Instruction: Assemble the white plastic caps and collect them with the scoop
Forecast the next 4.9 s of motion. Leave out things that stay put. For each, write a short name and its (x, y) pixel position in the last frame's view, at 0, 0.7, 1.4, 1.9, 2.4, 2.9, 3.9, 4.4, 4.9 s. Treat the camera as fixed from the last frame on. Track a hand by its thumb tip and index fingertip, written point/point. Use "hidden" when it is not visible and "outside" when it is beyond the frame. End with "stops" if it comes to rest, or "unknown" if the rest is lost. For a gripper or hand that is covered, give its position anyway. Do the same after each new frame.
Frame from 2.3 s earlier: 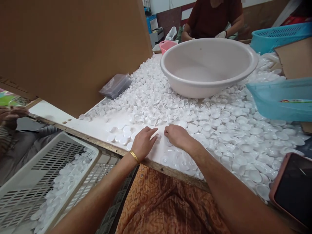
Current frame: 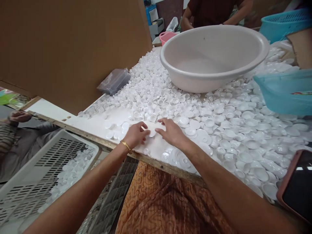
bunch of white plastic caps: (118, 132) (118, 132) (118, 132) (118, 132) (118, 132) (118, 132) (140, 139) (140, 137) (111, 131)
left hand: (153, 131)/(148, 131) (158, 138)/(157, 143) (155, 133)/(154, 132) (159, 132)/(158, 134) (158, 133)/(157, 133) (142, 129)/(143, 130) (135, 152)/(135, 124) (138, 146)/(141, 123) (103, 141)/(109, 121)
right hand: (158, 129)/(159, 124) (162, 146)/(164, 144) (160, 134)/(157, 133) (159, 131)/(158, 131) (158, 134)/(158, 133) (157, 133)/(157, 131) (141, 150)/(142, 125) (139, 149)/(138, 124) (106, 144)/(105, 119)

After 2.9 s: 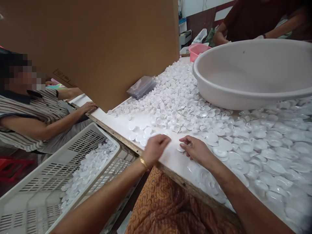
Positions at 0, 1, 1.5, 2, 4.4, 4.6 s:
bunch of white plastic caps: (141, 135) (161, 146) (163, 144) (138, 133) hidden hidden
left hand: (167, 137)/(166, 138) (156, 158)/(159, 130) (161, 154)/(165, 130) (131, 141)/(138, 124) (94, 150)/(98, 149) (123, 135)/(126, 130)
right hand: (181, 144)/(180, 142) (162, 158)/(166, 132) (161, 156)/(163, 131) (133, 146)/(134, 121) unknown

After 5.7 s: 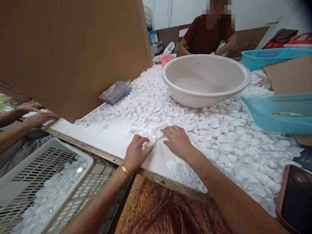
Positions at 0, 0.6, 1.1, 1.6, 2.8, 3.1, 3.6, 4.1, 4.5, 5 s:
small white plastic cap piece: hidden (159, 155) (158, 155) (154, 159) (154, 159) (154, 159) hidden hidden hidden hidden
left hand: (151, 146)/(150, 143) (157, 151)/(154, 163) (147, 148)/(146, 140) (142, 154)/(143, 153) (139, 142)/(140, 143) (144, 144)/(143, 145) (143, 145)/(146, 137) (148, 140)/(152, 135) (152, 137)/(152, 133) (148, 130)/(147, 126)
right hand: (165, 141)/(161, 131) (159, 158)/(150, 152) (159, 156)/(157, 153) (160, 143)/(157, 137) (154, 146)/(154, 148) (155, 144)/(155, 146) (164, 133)/(163, 135) (166, 134)/(163, 131) (164, 138)/(162, 139) (165, 133)/(159, 129)

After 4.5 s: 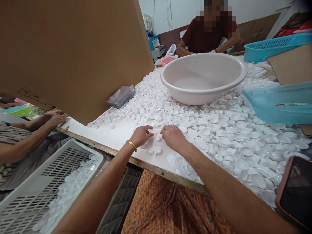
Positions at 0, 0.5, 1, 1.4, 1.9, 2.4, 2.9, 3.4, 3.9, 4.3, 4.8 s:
left hand: (153, 135)/(153, 131) (150, 129)/(149, 125) (151, 136)/(150, 132) (155, 123)/(155, 123) (156, 123)/(154, 126) (162, 130)/(163, 127) (141, 124)/(143, 123) (142, 138)/(143, 135) (141, 140)/(141, 139) (137, 132)/(134, 127) (131, 137)/(132, 134)
right hand: (164, 135)/(163, 136) (164, 131)/(159, 127) (166, 130)/(162, 129) (167, 128)/(164, 127) (167, 128)/(165, 128) (175, 125)/(173, 125) (176, 130)/(175, 131) (171, 135)/(172, 135) (171, 135)/(171, 135) (170, 133)/(169, 133) (169, 135)/(168, 135)

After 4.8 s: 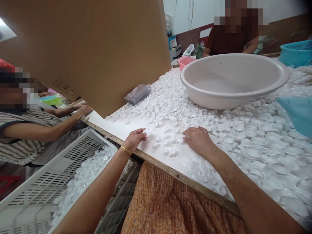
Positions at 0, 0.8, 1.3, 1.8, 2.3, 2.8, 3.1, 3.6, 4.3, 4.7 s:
left hand: (147, 134)/(148, 131) (118, 134)/(120, 131) (162, 122)/(163, 115) (149, 129)/(151, 124) (157, 123)/(156, 125) (151, 123)/(153, 124) (146, 123)/(150, 120) (145, 138)/(146, 134) (141, 131)/(142, 125) (149, 127)/(149, 123)
right hand: (186, 137)/(183, 136) (184, 137)/(181, 135) (184, 136)/(182, 135) (189, 132)/(187, 130) (187, 133)/(185, 132) (184, 138)/(182, 135) stops

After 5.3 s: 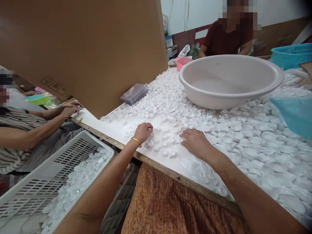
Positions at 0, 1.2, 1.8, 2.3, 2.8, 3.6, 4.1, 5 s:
left hand: (150, 128)/(152, 128) (138, 126)/(138, 125) (132, 139)/(132, 136) (139, 141)/(139, 147) (136, 136)/(134, 134) (141, 136)/(139, 132) (142, 128)/(143, 131) (140, 124)/(140, 119)
right hand: (183, 140)/(180, 137) (182, 142)/(179, 138) (181, 142)/(179, 138) (182, 142)/(179, 139) (182, 142)/(179, 140) (182, 144)/(180, 142) (180, 146)/(177, 141) (179, 148)/(176, 142)

